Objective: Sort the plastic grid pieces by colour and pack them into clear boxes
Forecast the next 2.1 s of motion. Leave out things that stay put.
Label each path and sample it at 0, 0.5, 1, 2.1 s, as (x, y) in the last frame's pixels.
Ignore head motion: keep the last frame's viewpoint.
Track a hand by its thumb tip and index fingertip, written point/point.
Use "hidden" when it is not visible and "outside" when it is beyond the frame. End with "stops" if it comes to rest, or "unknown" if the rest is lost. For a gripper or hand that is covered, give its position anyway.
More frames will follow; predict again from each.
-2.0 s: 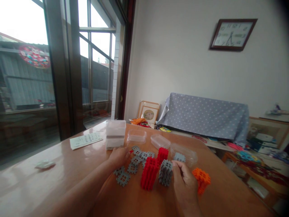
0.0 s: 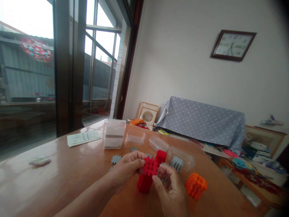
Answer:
red grid piece: (151, 166) (157, 164) (152, 163) (151, 164)
tall stack of red grid pieces: (145, 183) (145, 183) (145, 183) (146, 175)
left hand: (145, 161)/(146, 161) (142, 156)/(144, 156) (144, 161)/(144, 161) (145, 159)/(149, 165)
right hand: (156, 178)/(159, 168) (159, 174)/(162, 161) (156, 168)/(157, 156) (157, 172)/(158, 164)

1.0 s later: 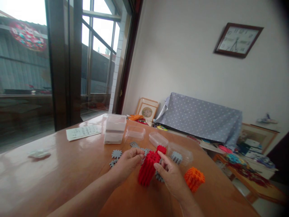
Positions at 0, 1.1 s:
left hand: (146, 156)/(145, 156) (147, 154)/(151, 159)
right hand: (157, 163)/(158, 152) (158, 166)/(158, 159)

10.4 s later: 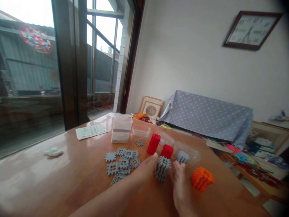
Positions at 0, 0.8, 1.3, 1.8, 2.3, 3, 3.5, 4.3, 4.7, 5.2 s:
grey grid piece: (139, 143) (143, 143) (144, 153) (149, 148) (154, 150) (164, 165) (173, 157) (167, 158) stops
left hand: (157, 154)/(161, 156) (144, 149)/(143, 145) (142, 157)/(142, 154) (149, 150)/(147, 150) (150, 147)/(154, 149) (159, 158)/(164, 164) (153, 148)/(157, 154) (145, 142)/(146, 146) (143, 149)/(142, 151) (143, 170)/(141, 163)
right hand: (183, 167)/(174, 161) (186, 164)/(175, 161) (186, 164)/(175, 161) (182, 163)/(171, 161) (185, 164)/(176, 163) (165, 174)/(169, 160) (176, 162)/(177, 155) (171, 164)/(171, 157) (179, 162)/(178, 158) (159, 178)/(158, 185)

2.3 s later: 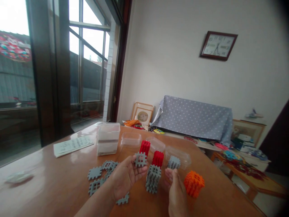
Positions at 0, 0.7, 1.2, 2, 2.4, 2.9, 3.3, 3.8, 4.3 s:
grey grid piece: (141, 160) (151, 176) (161, 165) (156, 167) (156, 169) (156, 169) (156, 169) (156, 169) hidden
grey grid piece: hidden hidden hidden (125, 179) (125, 179) (128, 179) (131, 165) (150, 174) (152, 169)
left hand: (137, 157)/(142, 158) (147, 169)/(153, 174) (140, 158)/(145, 165) (132, 152)/(134, 156) (130, 160)/(129, 163) (132, 185)/(129, 177) (135, 169)/(136, 166) (145, 166)/(152, 169) (147, 168)/(148, 171)
right hand: (175, 171)/(167, 170) (154, 187)/(158, 169) (165, 171)/(166, 162) (161, 174)/(162, 165) (168, 170)/(168, 165) (147, 192)/(147, 200) (149, 189)/(147, 194) (149, 188)/(154, 171) (154, 182)/(159, 167)

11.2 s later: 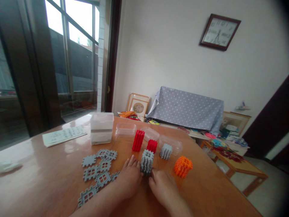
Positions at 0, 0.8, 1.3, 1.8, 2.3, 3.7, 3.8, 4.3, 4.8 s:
left hand: (141, 173)/(141, 163) (141, 172)/(141, 165) (138, 152)/(140, 150) unknown
right hand: (153, 178)/(151, 178) (152, 174)/(151, 178) (161, 158)/(161, 153) (158, 160)/(155, 153) (164, 158)/(155, 153) unknown

